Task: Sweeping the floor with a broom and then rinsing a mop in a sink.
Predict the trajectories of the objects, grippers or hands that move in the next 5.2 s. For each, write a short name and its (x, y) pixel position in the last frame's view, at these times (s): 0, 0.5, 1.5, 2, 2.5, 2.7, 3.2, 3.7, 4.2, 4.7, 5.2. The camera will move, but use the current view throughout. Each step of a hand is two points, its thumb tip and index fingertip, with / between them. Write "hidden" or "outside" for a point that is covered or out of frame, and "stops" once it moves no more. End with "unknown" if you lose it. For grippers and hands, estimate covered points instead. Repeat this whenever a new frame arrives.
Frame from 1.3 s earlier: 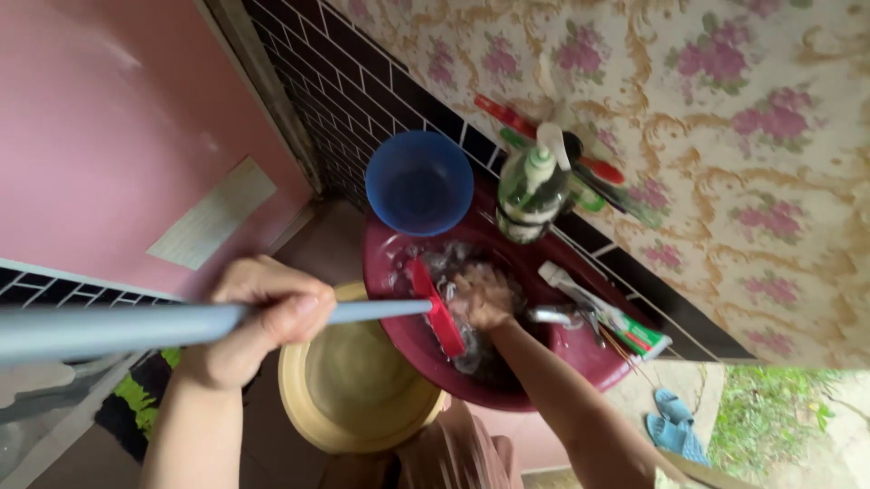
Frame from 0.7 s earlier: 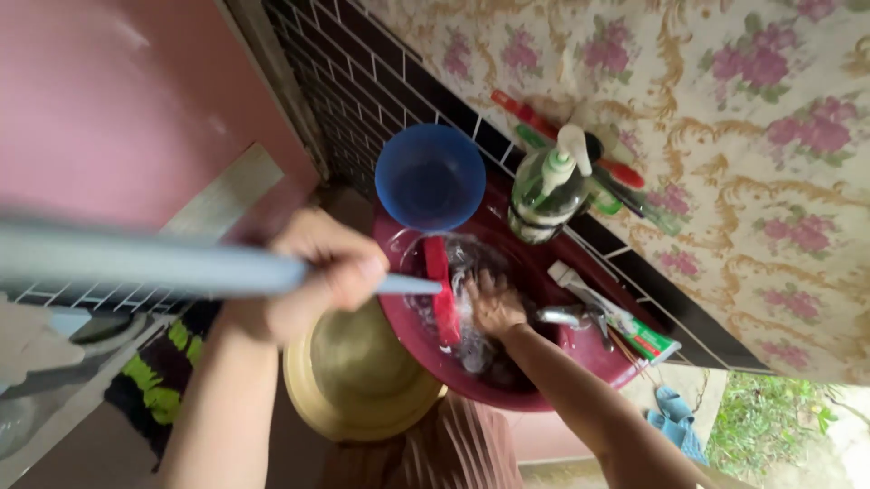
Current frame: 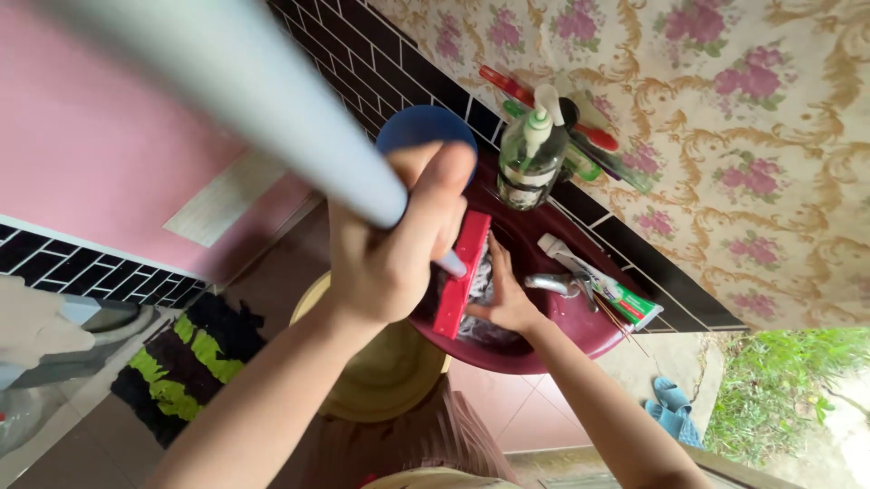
mop with grey handle and red head: (451, 264) (461, 255) (407, 284) (412, 273) (424, 264) (437, 249) (455, 206) (416, 248) (412, 274) (432, 284) (431, 285)
left hand: (452, 158)/(424, 235) (482, 124)/(422, 253) (444, 156)/(424, 200) (444, 161)/(433, 205) (457, 170)/(440, 211) (493, 181)/(446, 214) (628, 57)/(504, 105) (410, 103)/(397, 132) (408, 165)/(385, 210) (450, 165)/(430, 207) (449, 147)/(436, 184)
right hand: (462, 310)/(490, 233) (469, 288)/(506, 239) (435, 287)/(444, 276) (452, 310)/(462, 248) (451, 296)/(464, 243) (458, 287)/(495, 221) (484, 233)/(488, 218) (453, 287)/(496, 205) (462, 251)/(456, 243) (469, 259)/(465, 242) (468, 254)/(472, 233)

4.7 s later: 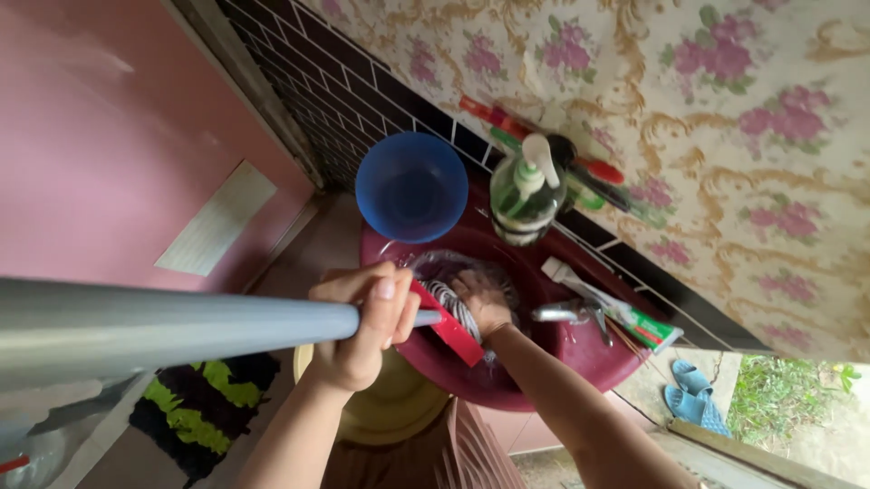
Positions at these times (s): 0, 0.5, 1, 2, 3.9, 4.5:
mop with grey handle and red head: (427, 316) (426, 317) (434, 313) (422, 318) (435, 336) (464, 332)
blue plastic bowl: (412, 186) (412, 186) (412, 186) (395, 182) (444, 408) outside
left hand: (390, 277)/(374, 324) (392, 244)/(383, 286) (395, 266)/(382, 306) (349, 325)/(338, 357) unknown
right hand: (458, 302)/(451, 283) (456, 296)/(458, 272) (460, 302)/(463, 278) (442, 198)/(446, 180) (457, 428)/(464, 400) outside

